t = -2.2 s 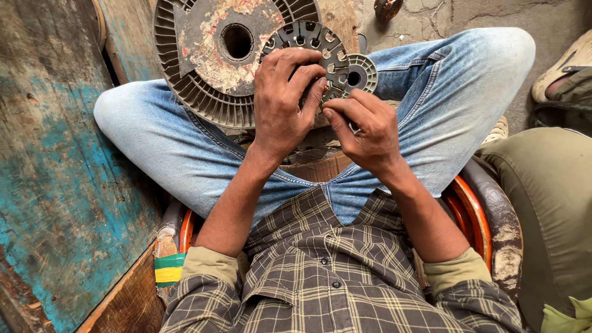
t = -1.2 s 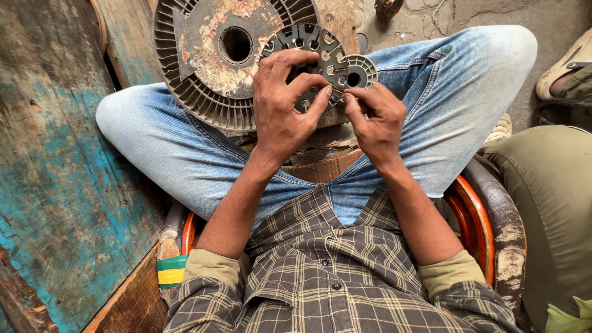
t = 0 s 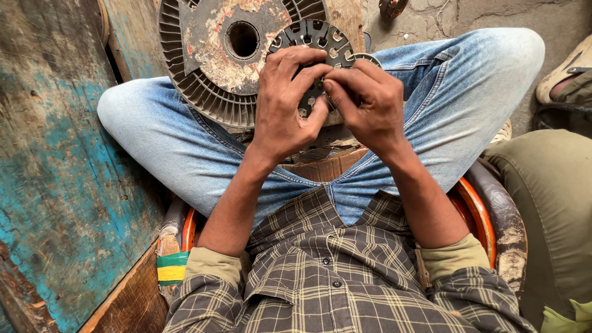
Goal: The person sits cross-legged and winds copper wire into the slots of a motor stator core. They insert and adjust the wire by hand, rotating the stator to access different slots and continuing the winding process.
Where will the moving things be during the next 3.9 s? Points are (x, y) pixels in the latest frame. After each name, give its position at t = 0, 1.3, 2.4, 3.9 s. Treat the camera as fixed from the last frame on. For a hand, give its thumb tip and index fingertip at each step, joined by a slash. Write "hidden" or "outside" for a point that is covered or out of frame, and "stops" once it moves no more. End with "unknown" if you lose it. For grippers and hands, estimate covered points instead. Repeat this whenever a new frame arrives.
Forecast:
thin copper wire strand: (325, 80) (325, 102) (326, 75) (329, 106)
left hand: (322, 99)/(326, 75) (315, 86)/(320, 75) (328, 88)/(321, 79) (327, 82)/(320, 77)
right hand: (328, 83)/(328, 77) (327, 110)/(323, 101) (332, 72)/(336, 66) (334, 121)/(334, 113)

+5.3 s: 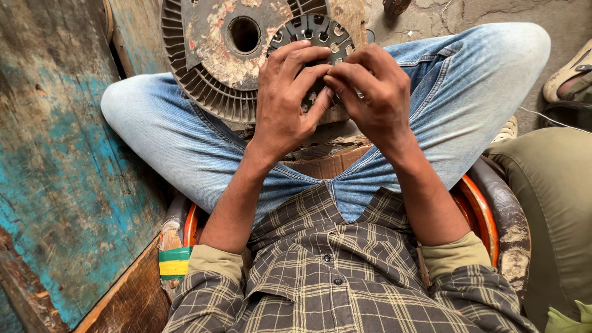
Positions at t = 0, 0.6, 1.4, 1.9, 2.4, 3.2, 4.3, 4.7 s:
thin copper wire strand: (327, 77) (342, 61) (350, 59) (356, 77) (355, 80) (341, 82) (328, 102) (327, 97)
left hand: (331, 93)/(330, 69) (328, 82)/(322, 80) (331, 86)/(325, 82) (329, 84)/(324, 81) (329, 87)/(325, 82) (329, 84)/(325, 78) (320, 78)/(323, 69) (322, 79)/(323, 71)
right hand: (328, 77)/(336, 69) (356, 50)/(356, 41) (363, 58)/(366, 52) (391, 81)/(384, 77) (375, 78)/(387, 76) (349, 88)/(352, 81) (329, 118)/(328, 114) (332, 106)/(333, 102)

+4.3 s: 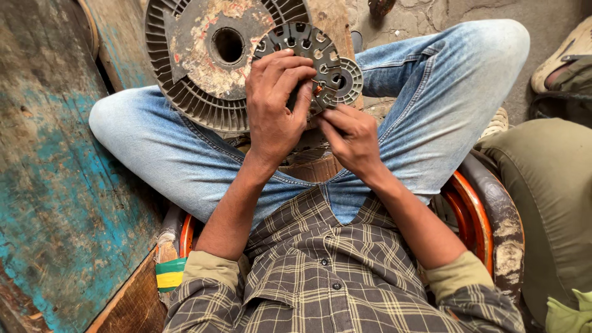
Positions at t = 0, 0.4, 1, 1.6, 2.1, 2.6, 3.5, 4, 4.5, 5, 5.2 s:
thin copper wire strand: (319, 105) (318, 101) (333, 88) (324, 98) (321, 104) (313, 94) (333, 88) (328, 101) (319, 107) (313, 83) (309, 70)
left hand: (310, 83)/(312, 74) (312, 84)/(312, 76) (319, 89)/(313, 87) (301, 82)/(311, 75) (292, 87)/(306, 69) (298, 86)/(308, 78) (320, 86)/(313, 87) (316, 80)/(310, 79) (314, 80)/(308, 76) (311, 80)/(310, 69) (317, 91)/(309, 59)
right hand: (321, 121)/(320, 117) (323, 110)/(324, 105) (342, 89)/(343, 86) (327, 107)/(332, 106) (329, 119)/(327, 113) (319, 99)/(317, 92) (342, 90)/(347, 88) (329, 104)/(333, 104) (322, 120)/(321, 115) (309, 88)/(316, 85) (316, 74)/(321, 70)

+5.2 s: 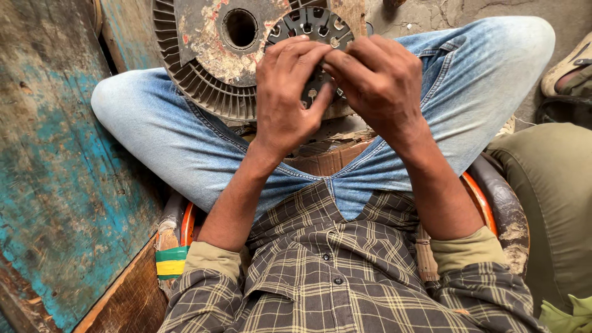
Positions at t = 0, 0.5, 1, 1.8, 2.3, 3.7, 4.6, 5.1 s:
thin copper wire strand: (325, 61) (346, 80) (345, 82) (333, 99) (327, 74) (333, 99) (334, 70) (346, 79)
left hand: (330, 83)/(326, 49) (332, 81)/(324, 76) (333, 76)/(325, 72) (332, 72)/(325, 67) (321, 76)/(327, 60) (328, 72)/(325, 64) (329, 81)/(328, 64) (333, 79)/(325, 74)
right hand: (331, 66)/(336, 61) (358, 83)/(360, 80) (351, 90)/(351, 80) (339, 111)/(337, 105) (329, 78)/(328, 74) (334, 115)/(336, 109) (341, 71)/(344, 66) (356, 83)/(360, 86)

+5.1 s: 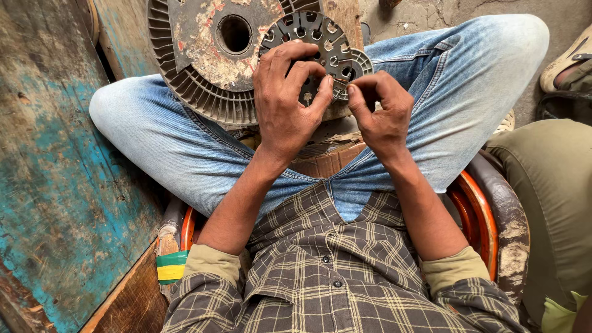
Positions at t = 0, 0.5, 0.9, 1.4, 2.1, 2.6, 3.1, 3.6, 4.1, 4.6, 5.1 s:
small grey spool of copper wire: (348, 73) (348, 73) (348, 73) (348, 73) (348, 73) (348, 73) (348, 73) (360, 81) (458, 83) outside (382, 4)
thin copper wire strand: (341, 81) (334, 94) (324, 105) (323, 110) (332, 96) (322, 81) (331, 99) hidden hidden hidden hidden
left hand: (328, 81)/(320, 77) (325, 77)/(320, 71) (324, 77)/(318, 72) (326, 78)/(319, 75) (321, 92)/(322, 74) (322, 88)/(320, 73) (324, 78)/(319, 75) (327, 78)/(318, 73) (320, 75)/(315, 71) (319, 74)/(313, 72) (325, 80)/(322, 72)
right hand: (351, 85)/(355, 88) (324, 110)/(320, 98) (330, 122)/(327, 115) (330, 126)/(323, 116) (335, 106)/(336, 99) (327, 82)/(325, 72) (338, 113)/(347, 95) (346, 103)/(351, 48) (411, 177)/(405, 119) (400, 151)/(415, 111) (358, 24)/outside

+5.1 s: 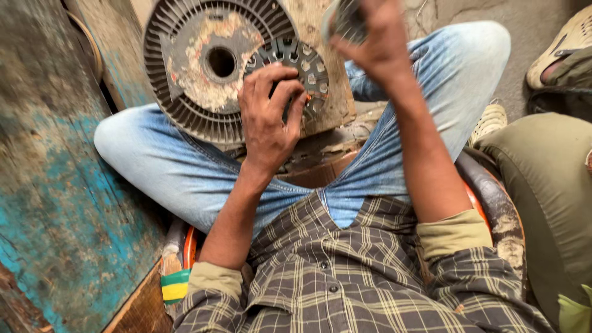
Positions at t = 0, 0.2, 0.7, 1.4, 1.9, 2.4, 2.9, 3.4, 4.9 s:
dark slotted stator core: (286, 80) (287, 79) (287, 78) (283, 77) (288, 79) (270, 93) stops
small grey spool of copper wire: (350, 26) (333, 54) (332, 59) stops
thin copper wire strand: hidden (321, 93) (321, 93) (320, 88) (320, 80) (299, 112) stops
left hand: (305, 97)/(300, 90) (307, 95)/(299, 88) (312, 94)/(308, 88) (312, 96)/(303, 94) (326, 108)/(301, 58) (290, 139)/(294, 88) (290, 118)/(289, 106) (269, 106)/(277, 105) (280, 144)/(288, 115)
right hand: (333, 44)/(343, 9) (326, 78)/(313, 31) (334, 84)/(339, 65) (329, 98)/(327, 86) (327, 81)/(334, 73) (308, 113)/(314, 108) (311, 111)/(318, 109) stops

